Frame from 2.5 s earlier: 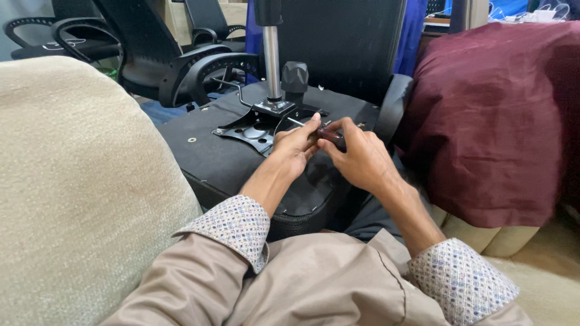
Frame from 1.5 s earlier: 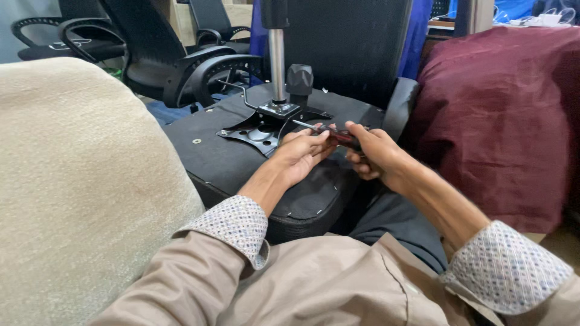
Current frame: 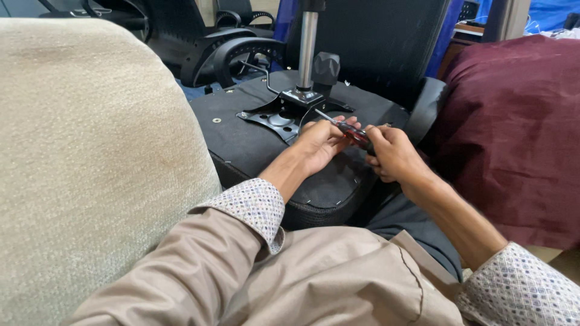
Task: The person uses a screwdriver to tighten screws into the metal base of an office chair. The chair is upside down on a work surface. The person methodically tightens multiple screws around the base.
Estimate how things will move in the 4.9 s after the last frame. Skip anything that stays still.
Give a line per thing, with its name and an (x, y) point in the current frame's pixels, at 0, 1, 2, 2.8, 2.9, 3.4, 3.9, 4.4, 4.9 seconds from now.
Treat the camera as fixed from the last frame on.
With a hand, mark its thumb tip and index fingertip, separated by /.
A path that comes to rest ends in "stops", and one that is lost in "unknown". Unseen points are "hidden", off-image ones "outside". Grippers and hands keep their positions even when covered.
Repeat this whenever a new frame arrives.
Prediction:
red and black screwdriver: (350, 131) (355, 120) (356, 121) (356, 131) stops
left hand: (341, 135)/(344, 118) (352, 108)/(350, 119) (351, 112)/(350, 120) (352, 120)/(350, 117) (354, 124)/(354, 118) (358, 121)/(358, 120) (354, 122)/(352, 119) (352, 123)/(344, 116) (351, 124)/(354, 121)
right hand: (368, 128)/(361, 144) (358, 134)/(369, 113) (361, 133)/(375, 118) (366, 125)/(366, 145) (367, 121)/(360, 143) (377, 114)/(366, 148) (367, 121)/(364, 147) (365, 125)/(359, 143) (364, 124)/(361, 141)

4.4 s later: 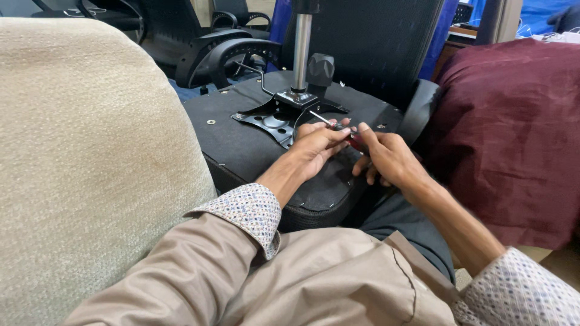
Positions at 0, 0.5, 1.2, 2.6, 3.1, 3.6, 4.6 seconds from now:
red and black screwdriver: (352, 135) (351, 132) (348, 117) (351, 123) (351, 124) (353, 130) (350, 123)
left hand: (347, 125)/(340, 118) (347, 127)/(350, 123) (339, 109)/(343, 120) (344, 114)/(342, 121) stops
right hand: (361, 127)/(354, 145) (359, 127)/(356, 143) (352, 128)/(360, 109) (355, 136)/(368, 113) (356, 137)/(369, 122) (353, 140)/(369, 120) (360, 135)/(378, 114)

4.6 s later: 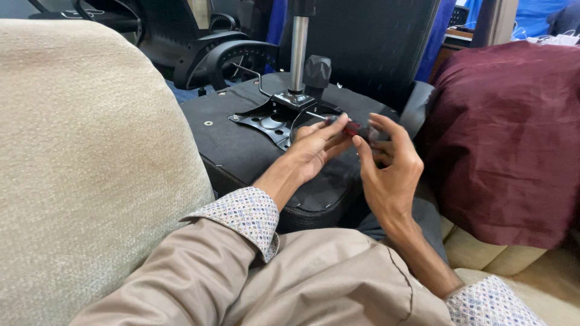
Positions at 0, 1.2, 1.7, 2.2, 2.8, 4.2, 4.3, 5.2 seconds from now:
red and black screwdriver: (347, 125) (347, 126) (347, 130) (347, 129) (371, 125) (389, 125) (386, 122) (318, 108)
left hand: (342, 118)/(347, 123) (343, 118)/(353, 123) (343, 120)/(355, 124) (340, 122)/(348, 125) (358, 125)/(367, 139) (287, 126)/(282, 121) (288, 131)/(286, 128) (271, 122)/(270, 121)
right hand: (357, 137)/(375, 116) (361, 135)/(377, 130) (360, 135)/(376, 131) (362, 136)/(377, 139) (386, 126)/(401, 112) (407, 114)/(425, 105) (403, 111)/(421, 100) (329, 95)/(338, 78)

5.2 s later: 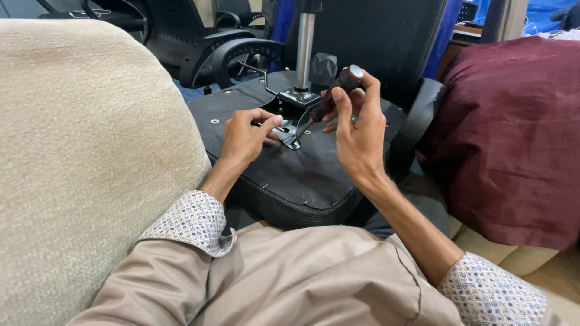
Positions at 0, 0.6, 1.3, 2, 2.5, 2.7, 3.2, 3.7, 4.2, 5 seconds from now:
red and black screwdriver: (326, 104) (306, 84) (334, 74) (318, 73) (306, 71) (306, 71) (307, 71) (307, 75) (306, 76) (313, 79)
small silver screw: (280, 129) (287, 134) (296, 140) stops
left hand: (278, 119)/(277, 119) (279, 130)/(278, 113) (294, 128)/(293, 118) (296, 139)/(294, 126) (299, 135)/(296, 124) (300, 134)/(297, 125) (304, 125)/(302, 118) (307, 119)/(305, 110) (306, 115)/(307, 113) (310, 119)/(302, 108)
right hand: (337, 91)/(346, 73) (299, 87)/(309, 76) (333, 66)/(342, 62) (313, 68)/(325, 55) (296, 70)/(317, 57) (290, 71)/(312, 62) (299, 71)/(301, 59) (288, 83)/(315, 64) (297, 84)/(312, 68) (296, 85)/(313, 74)

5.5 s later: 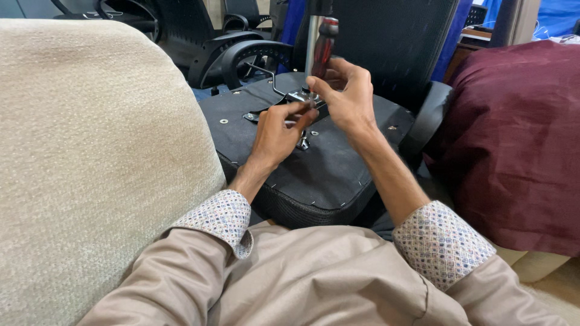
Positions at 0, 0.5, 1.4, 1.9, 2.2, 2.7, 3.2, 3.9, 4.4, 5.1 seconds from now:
right hand: (310, 80)/(316, 64) (313, 78)/(317, 53) (311, 75)/(318, 65) (307, 85)/(321, 74) (310, 78)/(314, 53) (308, 78)/(326, 54) (307, 80)/(317, 69) (315, 73)/(325, 54) (316, 73)/(323, 54) (315, 77)/(319, 56)

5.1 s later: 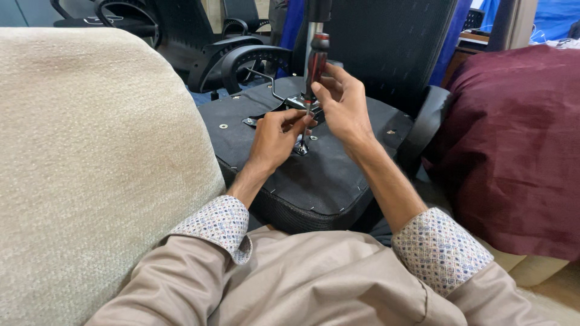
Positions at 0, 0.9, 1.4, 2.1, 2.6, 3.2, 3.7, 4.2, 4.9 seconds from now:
right hand: (313, 83)/(317, 62) (307, 81)/(314, 65) (310, 80)/(315, 65) (308, 91)/(317, 76) (310, 89)/(316, 71) (305, 99)/(314, 90) (309, 96)/(314, 87) (308, 89)/(314, 75) (301, 99)/(312, 92)

